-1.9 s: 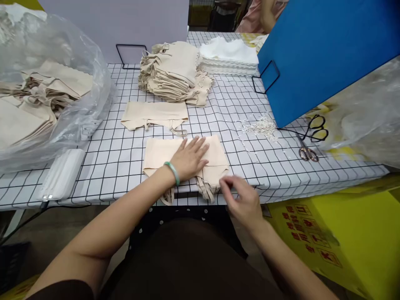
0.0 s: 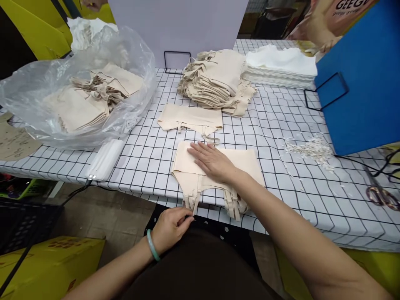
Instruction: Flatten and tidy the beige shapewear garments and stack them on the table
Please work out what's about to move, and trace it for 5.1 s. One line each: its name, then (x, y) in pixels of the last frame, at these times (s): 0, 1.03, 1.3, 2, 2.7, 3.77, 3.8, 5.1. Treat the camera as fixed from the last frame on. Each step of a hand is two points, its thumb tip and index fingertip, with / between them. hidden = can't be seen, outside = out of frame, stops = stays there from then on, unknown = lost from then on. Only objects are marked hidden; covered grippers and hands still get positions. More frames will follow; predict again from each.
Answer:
beige shapewear garment: (191, 118) (191, 120) (188, 121) (187, 121) (225, 52) (214, 171) stops
left hand: (191, 218)/(194, 218) (165, 107)/(158, 105) (162, 109)/(158, 105) (167, 101)/(164, 101) (156, 32)/(152, 43) (182, 150)/(180, 141) (182, 150)/(180, 140) (195, 215)/(197, 212)
right hand: (195, 162)/(187, 150) (221, 116)/(221, 118) (215, 114)/(217, 116) (210, 111)/(213, 113) (300, 24)/(305, 26) (254, 159)/(255, 154) (254, 159)/(255, 154) (192, 166)/(183, 154)

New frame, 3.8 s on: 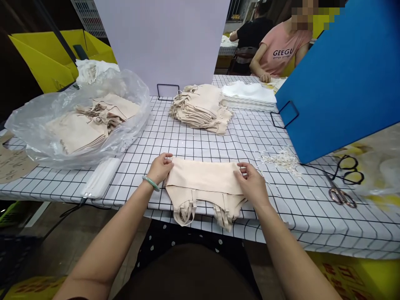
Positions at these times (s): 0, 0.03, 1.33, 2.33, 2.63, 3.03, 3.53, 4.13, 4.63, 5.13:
beige shapewear garment: (205, 183) (205, 184) (207, 184) (205, 182) (204, 181) (204, 181) (204, 175) stops
bundle of beige garments: (199, 102) (199, 102) (199, 102) (199, 102) (199, 102) (199, 102) (199, 102) (199, 102) (193, 94) (190, 120)
left hand: (175, 165)/(173, 157) (175, 165)/(173, 157) (188, 227)/(190, 224) (187, 197)/(195, 191) (230, 186)/(233, 174) (230, 181)/(232, 169) (198, 178)/(196, 163) (193, 121)/(192, 121) (191, 121)/(189, 122) (170, 120)/(180, 114)
right hand: (236, 170)/(237, 166) (236, 170)/(237, 166) (184, 179)/(176, 169) (240, 188)/(239, 186) (228, 228)/(230, 227) (236, 239)/(236, 238) (216, 178)/(217, 162) (200, 116)/(202, 103) (205, 96)/(205, 94) (192, 136)/(186, 131)

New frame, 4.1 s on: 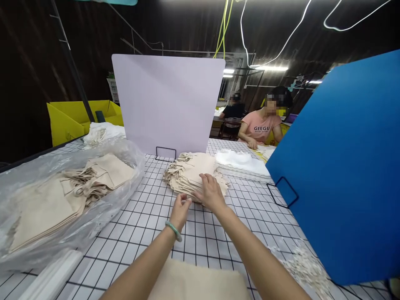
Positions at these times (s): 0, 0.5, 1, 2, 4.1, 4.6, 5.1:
bundle of beige garments: (193, 171) (190, 164) (186, 196) hidden (184, 220) (187, 216) (186, 214)
left hand: (189, 196)/(188, 194) (187, 196)/(185, 195) (163, 196)/(175, 190) (177, 216)/(166, 198) (166, 202)/(161, 193) (174, 192)/(169, 182) (173, 217)/(177, 206)
right hand: (197, 191)/(199, 177) (202, 170)/(202, 168) (187, 223)/(180, 214) unknown

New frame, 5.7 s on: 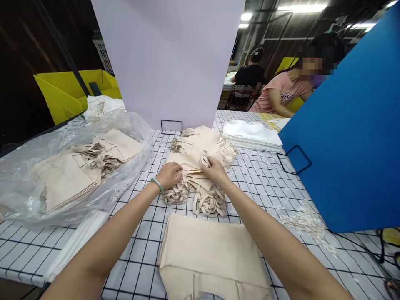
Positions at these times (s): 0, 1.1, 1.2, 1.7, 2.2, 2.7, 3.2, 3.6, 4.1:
beige shapewear garment: hidden (194, 165) (195, 164) (201, 153) (262, 222) (222, 275) (214, 259) (211, 257) (213, 261)
left hand: (182, 174)/(184, 172) (173, 159)/(170, 156) (172, 158)/(170, 154) (185, 156)/(186, 153) (172, 174)/(182, 157) (184, 250)/(178, 239) (181, 235)/(175, 228) (175, 227)/(171, 228) (221, 252)/(225, 237)
right hand: (203, 166)/(202, 165) (217, 162)/(219, 164) (216, 160)/(217, 161) (214, 129)/(213, 130) unknown

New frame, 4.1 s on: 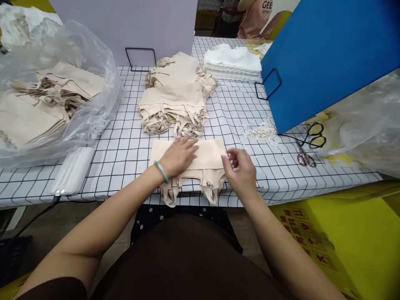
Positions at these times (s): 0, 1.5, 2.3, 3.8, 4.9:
beige shapewear garment: (173, 97) (173, 97) (171, 101) (211, 145) (193, 161)
left hand: (194, 156)/(198, 148) (180, 160)/(179, 144) (141, 100)/(138, 95) (138, 132)/(137, 133) (171, 149)/(174, 142)
right hand: (223, 160)/(222, 159) (197, 156)/(198, 140) (200, 94)/(201, 97) (293, 93)/(294, 86) (226, 164)/(225, 160)

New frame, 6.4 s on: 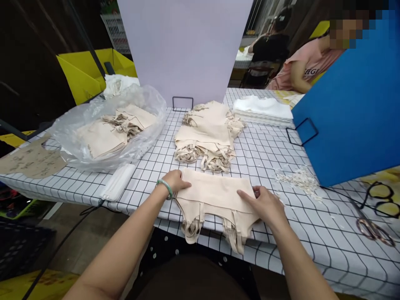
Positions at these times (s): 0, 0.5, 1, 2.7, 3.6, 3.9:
stack of flattened beige garments: (216, 198) (218, 204) (194, 167) (95, 145) (109, 150) (111, 150)
left hand: (190, 187)/(183, 182) (192, 194)/(195, 185) (153, 162)/(157, 148) (104, 149)/(97, 152) (99, 135)/(96, 129) (104, 138)/(96, 129)
right hand: (240, 190)/(251, 192) (237, 192)/(240, 192) (241, 141)/(236, 140) (79, 142)/(80, 140) (75, 123)/(83, 126) (83, 131)/(89, 129)

